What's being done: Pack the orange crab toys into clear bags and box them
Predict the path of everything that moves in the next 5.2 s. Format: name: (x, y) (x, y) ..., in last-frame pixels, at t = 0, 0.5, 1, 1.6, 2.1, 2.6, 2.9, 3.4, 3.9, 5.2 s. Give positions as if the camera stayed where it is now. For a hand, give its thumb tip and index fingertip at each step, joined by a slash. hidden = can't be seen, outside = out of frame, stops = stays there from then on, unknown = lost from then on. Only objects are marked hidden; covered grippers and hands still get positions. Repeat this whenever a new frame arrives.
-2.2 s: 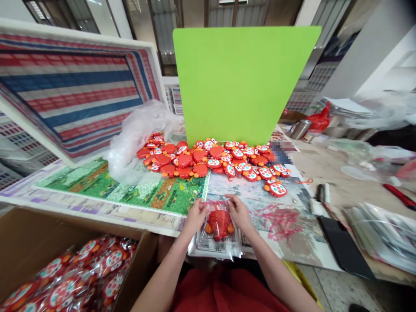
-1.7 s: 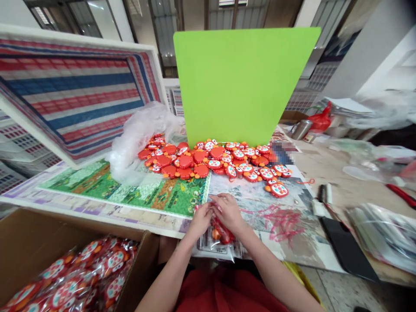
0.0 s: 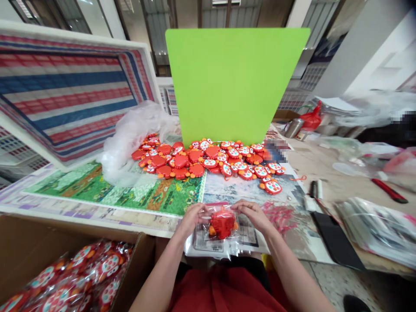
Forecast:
orange crab toy: (272, 186) (268, 184) (258, 189) (233, 193) (217, 193) (221, 217) (220, 213) (216, 227) (218, 228) (219, 225)
right hand: (237, 208)/(233, 209) (260, 185)/(264, 179) (258, 196)/(257, 185) (233, 200)/(233, 189) (222, 196)/(220, 187) (213, 197)/(212, 206) (226, 194)/(225, 198) (225, 201)/(222, 196) (219, 204)/(215, 196) (262, 196)/(256, 192)

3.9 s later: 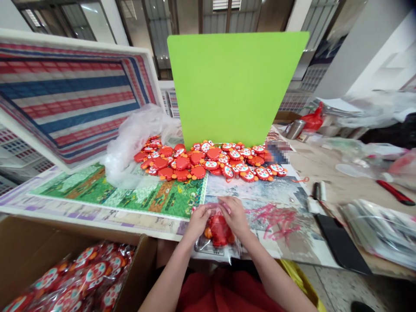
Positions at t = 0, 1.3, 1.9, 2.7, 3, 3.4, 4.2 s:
orange crab toy: (278, 170) (278, 170) (278, 170) (278, 170) (278, 170) (278, 170) (267, 178)
left hand: (213, 209)/(215, 208) (214, 213)/(212, 214) (207, 212)/(207, 213) unknown
right hand: (221, 205)/(216, 198) (264, 198)/(258, 193) (234, 209)/(231, 209) unknown

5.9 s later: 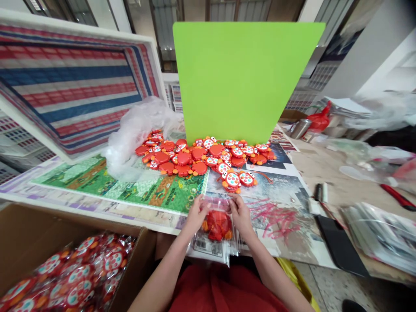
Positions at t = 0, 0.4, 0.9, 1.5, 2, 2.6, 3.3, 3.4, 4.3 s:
clear plastic bag: (218, 227) (219, 233) (221, 229) (220, 228) (219, 225) (61, 221) hidden hidden hidden
orange crab toy: (232, 179) (232, 179) (232, 179) (232, 179) (232, 179) (232, 180) (243, 183) (246, 182) (229, 199)
clear plastic bag: hidden hidden hidden hidden hidden (209, 233) (220, 222) (221, 222) (222, 228)
left hand: (209, 204)/(207, 196) (213, 209)/(219, 202) (211, 208)/(216, 204) (212, 208)/(211, 209) (204, 207)/(202, 210) (93, 212)/(59, 201) (211, 240)/(220, 230) (212, 240)/(218, 233) (222, 214)/(225, 213)
right hand: (231, 201)/(227, 195) (216, 203)/(209, 192) (249, 193)/(247, 191) (230, 205)/(228, 204) (236, 207)/(232, 209) (230, 187)/(233, 174) (239, 187)/(240, 177) (242, 188)/(243, 179) (231, 194)/(229, 187)

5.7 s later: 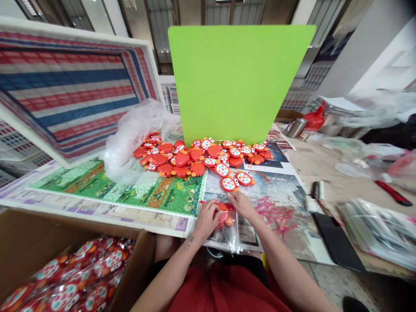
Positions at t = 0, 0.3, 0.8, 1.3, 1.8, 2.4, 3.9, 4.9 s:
orange crab toy: (224, 216) (221, 218) (218, 228) (218, 230) (218, 227) (218, 226) (216, 222) (180, 214)
clear plastic bag: (222, 229) (221, 228) (218, 229) (219, 232) (218, 229) (218, 228) (215, 223) (180, 215)
left hand: (219, 212)/(221, 212) (220, 212)/(221, 212) (208, 204)/(206, 199) (213, 206)/(214, 205) (211, 209)/(217, 207) (212, 212)/(209, 212) (208, 208)/(209, 206) (170, 203)/(170, 197)
right hand: (226, 197)/(224, 199) (233, 208)/(227, 201) (222, 202)/(216, 196) (214, 205)/(209, 197) (226, 196)/(221, 189) (251, 198)/(245, 194) (227, 205)/(224, 203) (229, 194)/(227, 193)

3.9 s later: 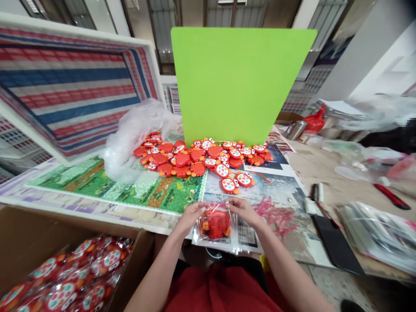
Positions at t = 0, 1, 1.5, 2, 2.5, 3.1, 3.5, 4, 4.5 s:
orange crab toy: (216, 222) (181, 214) hidden hidden hidden hidden hidden hidden hidden
clear plastic bag: (215, 224) (179, 214) hidden hidden hidden hidden hidden hidden hidden
orange crab toy: (228, 185) (228, 185) (225, 190) (240, 189) (233, 195) (221, 213) (222, 217) (218, 225) (219, 228)
left hand: (208, 208)/(209, 207) (170, 203)/(170, 197) (189, 214)/(195, 209) (219, 212)/(216, 208) (220, 214)/(221, 209) (218, 210)/(220, 211) (220, 210)/(221, 212) (211, 205)/(209, 203) (210, 207)/(216, 204)
right hand: (227, 206)/(224, 203) (229, 195)/(227, 193) (222, 195)/(222, 185) (237, 194)/(238, 184) (235, 202)/(233, 189) (222, 199)/(219, 201) (231, 206)/(226, 200) (230, 200)/(225, 194) (213, 202)/(205, 194)

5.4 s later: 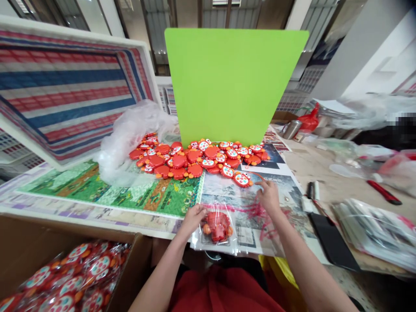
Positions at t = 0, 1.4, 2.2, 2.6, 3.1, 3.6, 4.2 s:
orange crab toy: (217, 225) (120, 220) hidden hidden hidden hidden hidden
clear plastic bag: (216, 228) (119, 222) hidden hidden hidden hidden hidden
orange crab toy: (242, 179) (240, 180) (242, 188) (239, 190) (230, 200) (219, 207) (218, 215)
left hand: (209, 209)/(206, 212) (113, 210)/(114, 206) (216, 213)/(213, 210) (218, 215)/(216, 212) (214, 212)/(214, 204) (217, 214)/(216, 216) (214, 210)/(217, 212)
right hand: (257, 191)/(253, 186) (238, 184)/(238, 176) (240, 193)/(240, 182) (241, 195)/(238, 184) (235, 205)/(230, 192) (218, 199)/(213, 196) (227, 208)/(221, 202)

